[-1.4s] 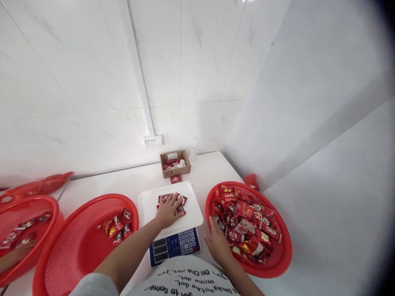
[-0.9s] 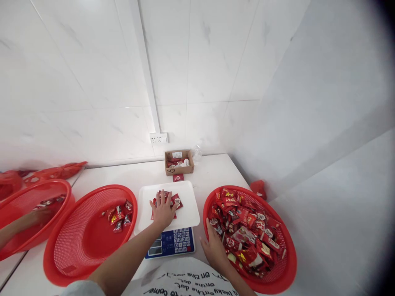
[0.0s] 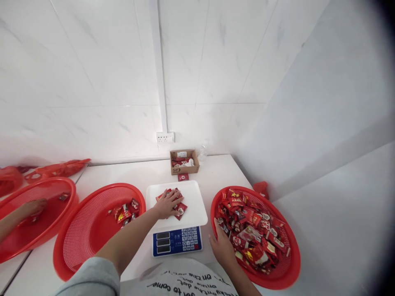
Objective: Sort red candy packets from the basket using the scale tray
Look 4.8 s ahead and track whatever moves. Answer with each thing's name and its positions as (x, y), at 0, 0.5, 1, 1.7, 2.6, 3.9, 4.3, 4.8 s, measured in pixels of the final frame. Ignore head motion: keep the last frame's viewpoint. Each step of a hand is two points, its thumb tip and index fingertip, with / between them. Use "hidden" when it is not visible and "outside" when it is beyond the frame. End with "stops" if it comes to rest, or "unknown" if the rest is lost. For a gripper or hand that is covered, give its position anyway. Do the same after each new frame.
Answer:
red plastic basket: (100, 230) (99, 232) (101, 205) (101, 179) stops
red plastic basket: (34, 218) (34, 218) (34, 218) (34, 218) (34, 218) (34, 218) (34, 218) (63, 263)
long dark red candy packet: hidden (167, 213) (167, 213) (167, 213) (162, 218) (168, 231) (180, 234) (217, 217)
left hand: (181, 214)/(184, 199) (143, 232)/(142, 213) (132, 221)/(137, 206) (157, 206)/(160, 194) (161, 209)/(163, 209) (163, 225)/(164, 229) (153, 224)/(155, 219) (126, 233)/(118, 218)
right hand: (213, 236)/(215, 220) (213, 234)/(216, 220) (213, 233)/(217, 219) (213, 234)/(216, 219) (213, 234)/(216, 219) (166, 232)/(170, 247) (177, 227)/(178, 240) (218, 220)/(220, 231)

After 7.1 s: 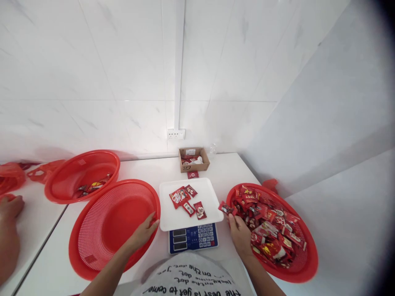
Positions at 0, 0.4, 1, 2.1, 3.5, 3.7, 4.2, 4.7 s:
red plastic basket: (115, 229) (116, 230) (117, 221) stops
large red and white candy packet: (180, 197) (180, 197) (182, 196) (123, 215) stops
long dark red candy packet: (226, 209) (111, 242) stops
left hand: (157, 220)/(155, 213) (157, 238)/(154, 236) (179, 198)/(180, 189) (174, 215)/(181, 208) (194, 211)/(197, 209) (183, 205)/(184, 205) (150, 203)/(148, 197) (196, 196)/(198, 192)
right hand: (229, 214)/(226, 221) (194, 216)/(190, 203) (228, 225)/(231, 217) stops

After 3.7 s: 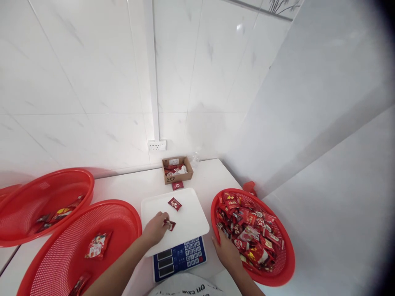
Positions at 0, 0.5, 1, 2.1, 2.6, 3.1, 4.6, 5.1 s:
narrow red candy packet with white label: (169, 224) hidden hidden (119, 261) stops
small dark red candy packet: (175, 204) (175, 204) (176, 202) (108, 276) stops
white candy packet: hidden hidden hidden hidden hidden hidden (182, 248) (173, 226)
left hand: (166, 223)/(169, 223) (129, 227)/(128, 219) (180, 210)/(183, 205) (147, 237)/(148, 226) (171, 248)/(172, 238) (185, 247)/(186, 239) (184, 237)/(184, 241) (173, 216)/(173, 221)

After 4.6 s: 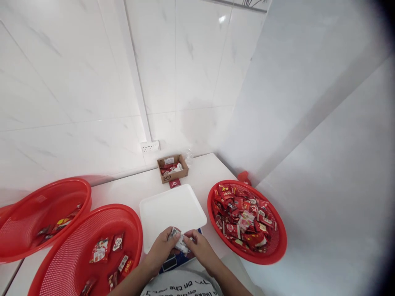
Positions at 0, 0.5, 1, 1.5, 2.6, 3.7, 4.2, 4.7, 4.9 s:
white candy packet: (181, 242) (171, 223) (165, 214) stops
small orange-red candy packet: hidden hidden hidden hidden hidden hidden (238, 208) (182, 216) (185, 214)
left hand: (181, 232)/(182, 235) (170, 213)/(171, 218) (163, 222)/(157, 217) (168, 228)/(166, 226) (170, 236)/(169, 234) (172, 239)/(172, 238) (173, 239)/(172, 238) (183, 226)/(184, 226) (175, 229)/(174, 229)
right hand: (183, 237)/(183, 237) (206, 220)/(205, 224) (218, 220)/(219, 215) (221, 220)/(220, 214) (215, 221)/(215, 219) (217, 217)/(216, 215) (233, 205)/(234, 203) (181, 213)/(180, 213) (184, 212)/(184, 212)

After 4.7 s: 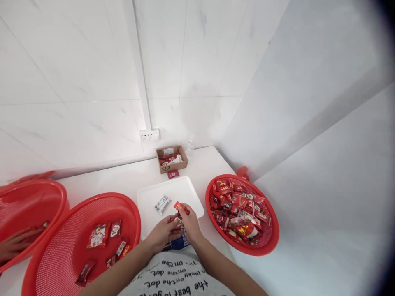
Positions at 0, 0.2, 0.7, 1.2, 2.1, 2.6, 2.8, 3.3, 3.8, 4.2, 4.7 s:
white candy packet: (162, 204) (162, 204) (162, 204) (162, 204) (162, 204) (163, 202) (163, 201) (168, 197) stops
small red and white candy packet: (177, 221) (173, 223) (166, 217) (168, 218) (168, 213) (169, 210) (169, 210) (169, 210) (171, 212) (172, 206) (173, 210)
small maroon and white candy packet: hidden (183, 217) (189, 209) (180, 211) (182, 195) (180, 196) (178, 197) (179, 198) stops
left hand: (181, 217)/(181, 217) (172, 219)/(171, 219) (168, 218)/(163, 213) (167, 225)/(170, 220) (168, 226)/(173, 216) (164, 215)/(169, 203) (160, 213)/(167, 202) (164, 208)/(172, 203) (169, 216)/(171, 209) (170, 212)/(171, 210) (172, 217)/(173, 212)
right hand: (179, 205)/(178, 205) (182, 203)/(181, 203) (185, 208)/(187, 201) (185, 216)/(179, 210) (183, 214)/(175, 206) (184, 208)/(180, 198) (181, 210)/(177, 200) (183, 210)/(177, 203) (182, 211)/(181, 207) stops

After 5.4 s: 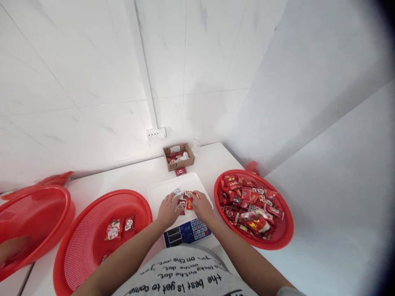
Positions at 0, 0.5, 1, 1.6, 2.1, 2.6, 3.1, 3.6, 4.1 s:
red plastic basket: (102, 243) (102, 243) (102, 243) (102, 243) (105, 240) (107, 232) stops
slim red and cream candy packet: hidden hidden hidden hidden hidden (232, 203) (183, 226) (185, 210) (185, 214)
left hand: (182, 208)/(181, 197) (181, 208)/(180, 198) (180, 208)/(181, 199) (159, 224)/(158, 213) (151, 232)/(150, 214) (151, 226)/(152, 211) (182, 215)/(188, 219) (182, 219)/(183, 210) (185, 226)/(186, 224)
right hand: (193, 203)/(189, 195) (191, 203)/(188, 195) (191, 203)/(187, 196) (229, 214)/(228, 208) (226, 212)/(226, 206) (229, 203)/(232, 201) (187, 229)/(184, 224) (191, 218)/(189, 215) (191, 215)/(194, 223)

